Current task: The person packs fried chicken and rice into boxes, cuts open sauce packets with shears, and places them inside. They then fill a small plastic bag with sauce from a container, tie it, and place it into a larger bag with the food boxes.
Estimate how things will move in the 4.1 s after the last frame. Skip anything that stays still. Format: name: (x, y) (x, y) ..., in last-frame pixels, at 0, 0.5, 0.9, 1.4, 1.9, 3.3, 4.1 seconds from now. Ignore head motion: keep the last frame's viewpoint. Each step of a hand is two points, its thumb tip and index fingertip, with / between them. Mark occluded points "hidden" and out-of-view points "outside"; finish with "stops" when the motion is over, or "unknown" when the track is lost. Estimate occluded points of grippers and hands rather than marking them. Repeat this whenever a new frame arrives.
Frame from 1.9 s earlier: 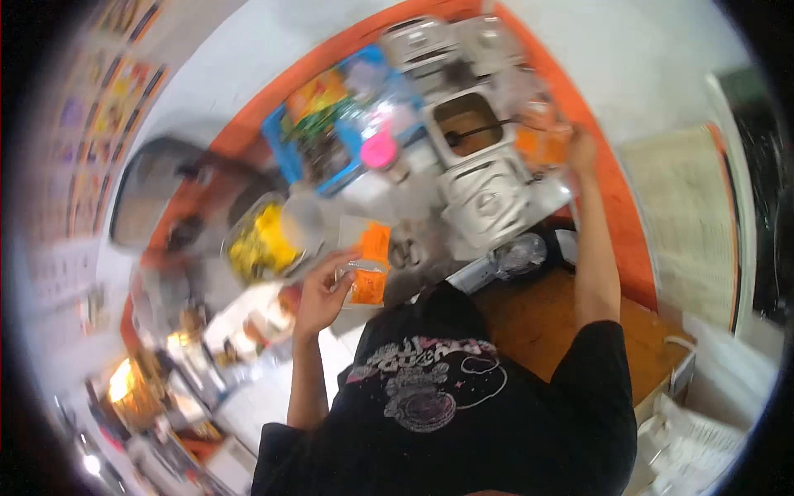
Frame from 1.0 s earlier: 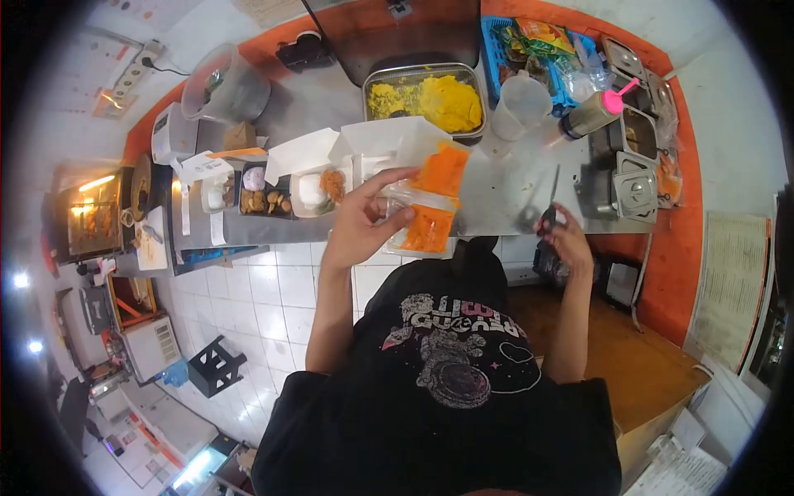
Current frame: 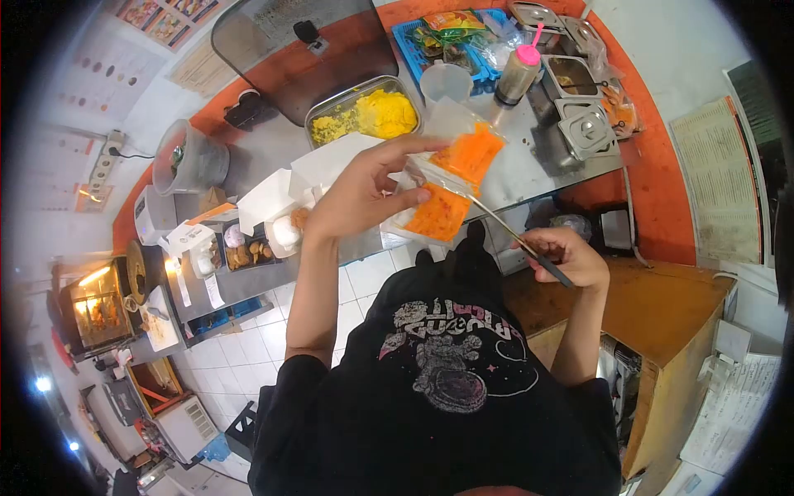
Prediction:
orange sauce packet: (470, 151) (505, 171) (516, 179) (515, 182) (507, 187) (487, 170) (317, 192)
orange sauce packet: (437, 212) (467, 222) (480, 227) (483, 228) (476, 232) (466, 213) (325, 242)
black-handled scissors: (527, 248) (527, 235) (539, 238) (534, 235) (517, 234) (483, 198) (543, 212)
left hand: (423, 199)/(442, 148) (457, 205)/(482, 160) (473, 211)/(500, 161) (476, 213)/(501, 163) (473, 221)/(495, 165) (468, 197)/(487, 159) (316, 240)/(313, 188)
right hand: (533, 281)/(516, 245) (537, 271)/(518, 237) (549, 276)/(528, 244) (550, 277)/(524, 246) (535, 270)/(505, 241) (488, 230)/(502, 210) (533, 224)/(553, 228)

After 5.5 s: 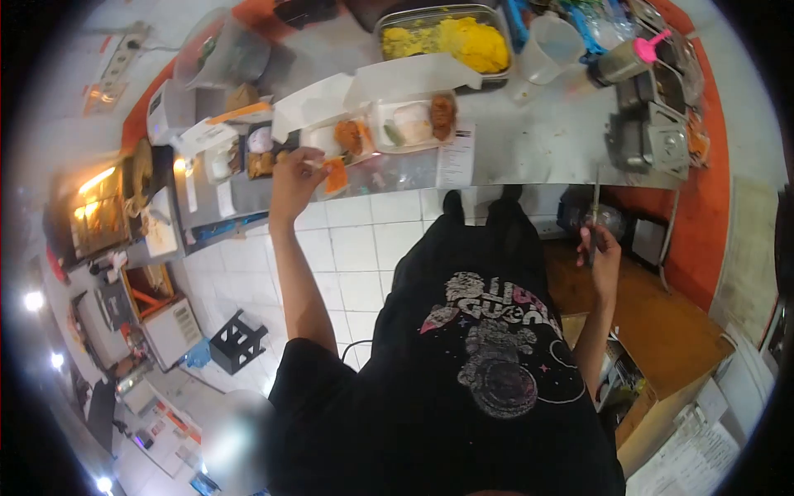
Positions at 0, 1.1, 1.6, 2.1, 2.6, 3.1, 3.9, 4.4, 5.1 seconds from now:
orange sauce packet: (334, 175) (693, 158) (713, 143) hidden hidden hidden hidden hidden hidden
black-handled scissors: (594, 223) (577, 125) stops
small clear plastic bag: hidden hidden hidden hidden hidden (620, 9) (704, 68) (711, 93) (702, 113)
left hand: (331, 169)/(322, 157) (682, 153)/(687, 149) (657, 177)/(653, 166) (568, 227)/(555, 220) (623, 10)/(623, 6) (614, 23)/(618, 18) (703, 66)/(701, 56) (720, 118)/(723, 105) (700, 115)/(704, 108)
right hand: (583, 229)/(584, 224) (700, 172)/(700, 157) (720, 156)/(719, 153) (712, 100)/(709, 93) (726, 146)/(726, 141) (724, 155)/(723, 153) (713, 89)/(704, 80) (715, 114)/(712, 114) (706, 128)/(704, 130)

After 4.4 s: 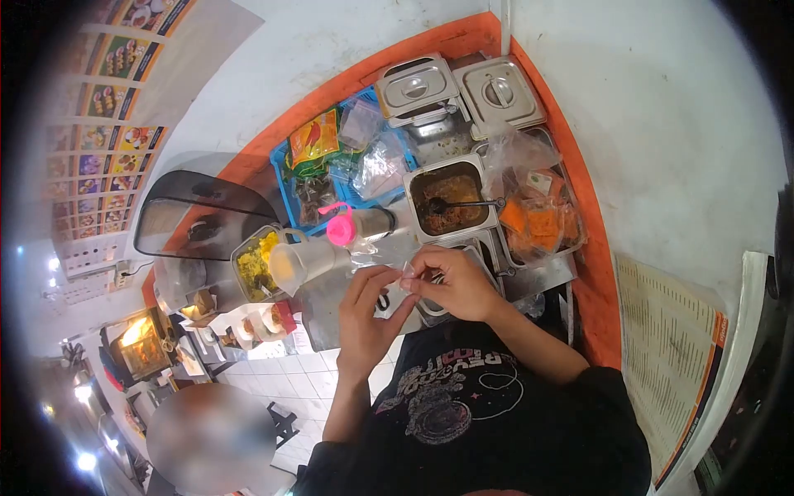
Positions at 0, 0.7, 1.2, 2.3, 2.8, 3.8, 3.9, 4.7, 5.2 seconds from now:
small clear plastic bag: (391, 258) (392, 291) (402, 263) (380, 291) (376, 291) (438, 243) (486, 195) (504, 180) (513, 173)
steel container lid: (498, 94) (498, 94) (498, 94) (431, 200) (442, 209) stops
black sauce ladle: hidden hidden hidden (465, 110) (474, 113) (492, 119) (493, 113) (507, 103) (512, 98)
left hand: (406, 294)/(398, 277) (384, 298)/(382, 291) (406, 293)/(398, 267) (396, 305)/(378, 276) (391, 304)/(377, 276) (443, 257)/(445, 225) (486, 220)/(489, 196) (526, 208)/(521, 195) (517, 186)/(516, 164)
right hand: (408, 284)/(413, 280) (402, 307)/(408, 305) (414, 276)/(415, 269) (429, 201)/(428, 194) (451, 141)/(450, 137) (508, 130)/(503, 122) (513, 121)/(508, 114) (532, 109)/(530, 110) (530, 109)/(527, 105)

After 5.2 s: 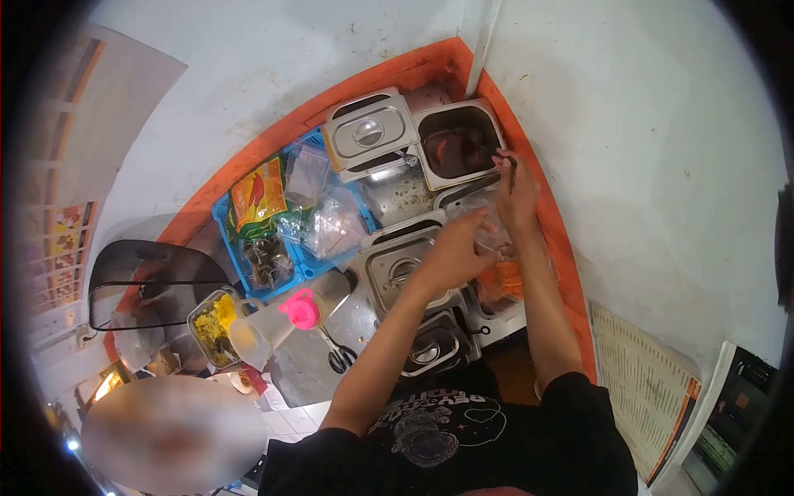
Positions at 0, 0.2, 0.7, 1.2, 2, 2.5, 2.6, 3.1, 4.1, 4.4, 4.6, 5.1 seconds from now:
small clear plastic bag: (489, 241) (445, 228) (410, 297) (397, 314) (354, 373) (239, 411) (231, 404) hidden hidden hidden hidden hidden
black sauce ladle: (488, 153) (475, 170) (468, 176) (471, 180) (516, 176) (466, 223) hidden hidden hidden hidden hidden hidden
left hand: (494, 256)/(491, 229) (455, 250)/(453, 222) (426, 314)/(427, 279) (414, 327)/(415, 292) (366, 382)/(352, 360) (248, 407)/(231, 404) (240, 401)/(222, 397) (267, 432)/(262, 423) outside outside outside outside
right hand: (505, 162)/(501, 154) (485, 174)/(479, 165) (478, 178)/(471, 168) (489, 181)/(483, 175) (521, 172)/(525, 166) (510, 295)/(527, 264) (499, 333)/(515, 305) (338, 475)/(343, 465) outside outside outside outside

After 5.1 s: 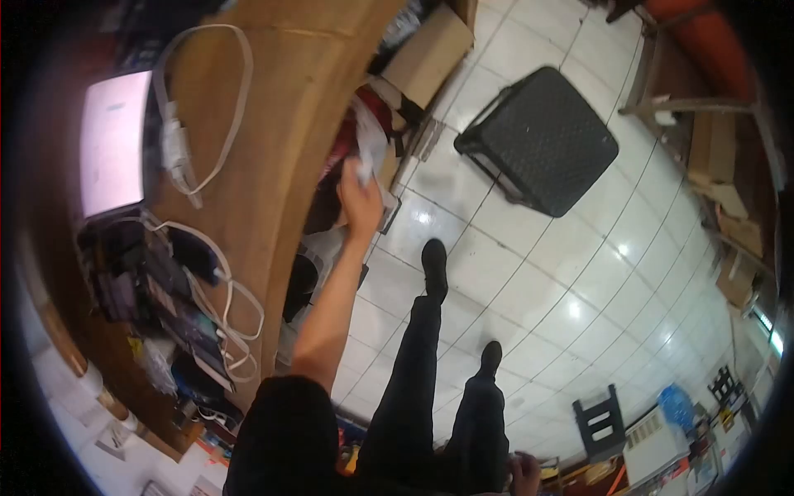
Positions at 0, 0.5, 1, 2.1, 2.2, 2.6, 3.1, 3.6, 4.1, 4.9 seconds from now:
black-handled scissors: (234, 448) (234, 448) (234, 448) (234, 448) (234, 448) (234, 449) (230, 450) (210, 454) (224, 466) (219, 465)
white translucent plastic bag: (370, 149) outside outside outside outside (251, 495) (234, 480) (226, 475) (227, 476) (231, 484)
left hand: (368, 175)/(365, 163) outside outside outside outside outside/(253, 495) (234, 480)/(231, 478) (229, 477)/(225, 475) (230, 478)/(225, 476) (232, 486)/(233, 484)
right hand: (509, 464)/(513, 454) outside outside outside outside (235, 456)/(233, 454) (225, 455)/(226, 450) (207, 458)/(205, 455) (221, 468)/(220, 465) (218, 466)/(216, 463)

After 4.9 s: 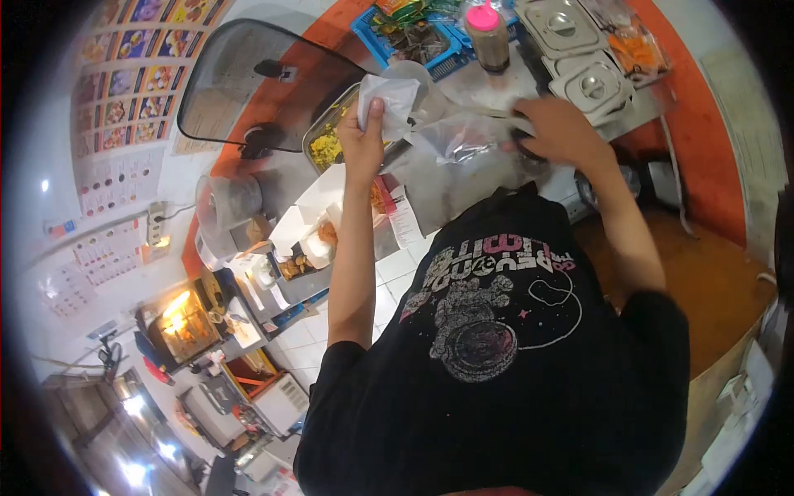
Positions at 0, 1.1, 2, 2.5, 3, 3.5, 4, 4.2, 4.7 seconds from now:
black-handled scissors: (509, 119) (513, 137) stops
white translucent plastic bag: (397, 109) (415, 170) (437, 177) (446, 188) (440, 194) (432, 193) (429, 181) (428, 176) (437, 177)
left hand: (383, 101)/(389, 100) (382, 168)/(387, 151) (410, 179)/(399, 164) (441, 193)/(439, 184) (442, 197)/(439, 187) (432, 195)/(432, 182) (420, 180)/(417, 165) (423, 175)/(420, 164) (432, 176)/(428, 173)
right hand: (517, 141)/(522, 119) (438, 164)/(452, 178) (446, 182)/(451, 186) (453, 187)/(457, 185) (446, 188)/(447, 184) (436, 197)/(443, 195) (432, 186)/(438, 180) (432, 183)/(438, 177) (440, 181)/(445, 168)

